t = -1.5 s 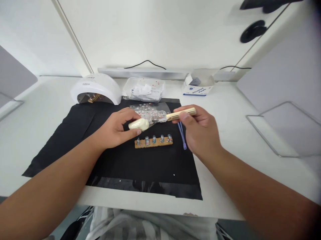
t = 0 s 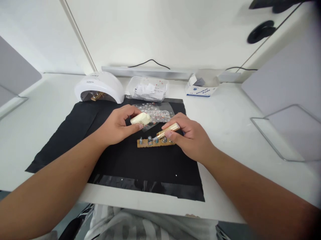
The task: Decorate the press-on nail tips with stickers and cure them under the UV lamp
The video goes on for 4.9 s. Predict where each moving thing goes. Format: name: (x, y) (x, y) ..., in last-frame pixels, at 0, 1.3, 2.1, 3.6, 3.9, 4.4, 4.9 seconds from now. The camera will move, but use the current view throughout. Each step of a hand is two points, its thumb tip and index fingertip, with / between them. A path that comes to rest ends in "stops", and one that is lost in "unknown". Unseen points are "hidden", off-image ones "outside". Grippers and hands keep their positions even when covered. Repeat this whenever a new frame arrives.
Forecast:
cream gel polish bottle: (141, 119) (141, 120) (142, 121) (144, 126) (144, 126) (131, 105) (135, 108)
gold polish brush cap: (168, 131) (171, 126) (168, 126) (182, 115) (169, 119) (168, 126) (159, 133)
left hand: (143, 125)/(142, 120) (142, 125)/(142, 120) (143, 126)/(143, 121) (145, 132)/(145, 126) (146, 132)/(146, 127) (134, 109)/(133, 107) (137, 113)/(136, 110)
right hand: (163, 131)/(162, 131) (168, 124)/(165, 125) (167, 126)/(164, 126) (180, 111)/(174, 113) (167, 117)/(164, 117) (166, 125)/(162, 122) (156, 135)/(153, 131)

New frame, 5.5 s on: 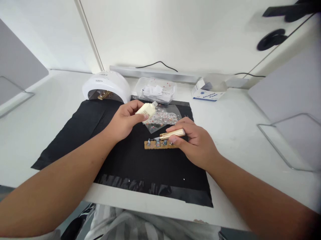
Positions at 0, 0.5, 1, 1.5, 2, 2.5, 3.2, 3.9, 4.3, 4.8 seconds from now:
cream gel polish bottle: (146, 111) (146, 110) (146, 110) (146, 110) (146, 111) (149, 115) (154, 124) (162, 125) (166, 125) (167, 124)
gold polish brush cap: (172, 134) (173, 132) (174, 132) (173, 135) (169, 137) (205, 113) (201, 115) (186, 118) (189, 114) (191, 113)
left hand: (149, 116)/(147, 112) (149, 115)/(147, 112) (149, 116)/(148, 112) (149, 116)/(148, 112) (150, 116)/(147, 112) (153, 121)/(151, 116) (157, 129)/(156, 125) (164, 131)/(165, 124) (166, 130)/(167, 123) (169, 132)/(169, 123)
right hand: (169, 136)/(165, 132) (170, 134)/(166, 131) (171, 133)/(167, 130) (170, 135)/(166, 132) (167, 137)/(164, 134) (204, 111)/(197, 111) (202, 110)/(192, 113) (183, 117)/(179, 116) (180, 119)/(176, 115) (175, 126)/(172, 119)

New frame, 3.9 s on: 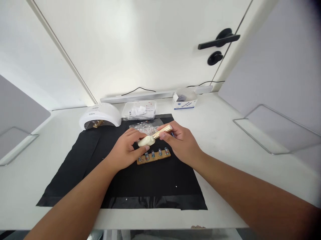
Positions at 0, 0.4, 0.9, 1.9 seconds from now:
cream gel polish bottle: (146, 141) (149, 140) (149, 140) (167, 126)
gold polish brush cap: (162, 132) (164, 129) (163, 128) (176, 115)
left hand: (148, 146)/(148, 140) (150, 145)/(150, 139) (151, 146)/(150, 139) (136, 138)/(135, 133)
right hand: (159, 132)/(157, 132) (157, 134)/(155, 131) (153, 141)/(152, 135) (168, 126)/(170, 124)

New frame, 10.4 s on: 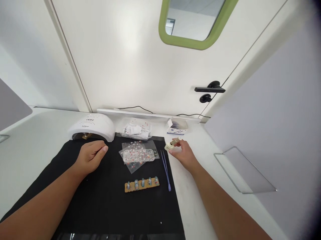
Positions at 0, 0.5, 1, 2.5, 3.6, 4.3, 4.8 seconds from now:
cream gel polish bottle: (169, 147) (167, 150) (131, 168) (119, 150) (120, 164) (117, 166) (117, 166)
gold polish brush cap: (175, 142) (176, 142) (143, 153) (149, 169) (156, 158) (165, 148) (166, 148)
wooden holder with nail tips: (87, 136) (87, 136) (87, 136) (87, 136) (87, 136) (86, 137) (79, 143)
left hand: (106, 148)/(100, 157) (116, 153)/(116, 155) (130, 174)/(131, 167) (120, 155)/(120, 149) (120, 170)/(120, 163) (90, 141)/(84, 140) (78, 150)/(73, 152)
right hand: (171, 150)/(174, 146) (167, 150)/(169, 150) (133, 168)/(131, 163) (145, 170)/(146, 168) (155, 157)/(153, 155) (167, 144)/(162, 145) (168, 145)/(163, 146)

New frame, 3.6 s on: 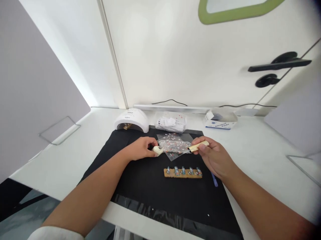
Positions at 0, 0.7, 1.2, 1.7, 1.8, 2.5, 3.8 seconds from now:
gold polish brush cap: (199, 146) (210, 137) (213, 137) (212, 141) (213, 141) (207, 139) (206, 139)
wooden holder with nail tips: (127, 126) (126, 128) (122, 131) (83, 156) (83, 157) (83, 157) hidden
left hand: (158, 156)/(157, 150) (130, 131)/(125, 130) (122, 137)/(118, 139) (64, 167)/(63, 161) (61, 166)/(60, 158) (141, 146)/(146, 139) (166, 155)/(165, 152)
right hand: (198, 143)/(194, 143) (212, 132)/(205, 135) (215, 132)/(206, 135) (213, 136)/(205, 137) (213, 136)/(206, 137) (207, 134)/(201, 137) (205, 136)/(199, 137)

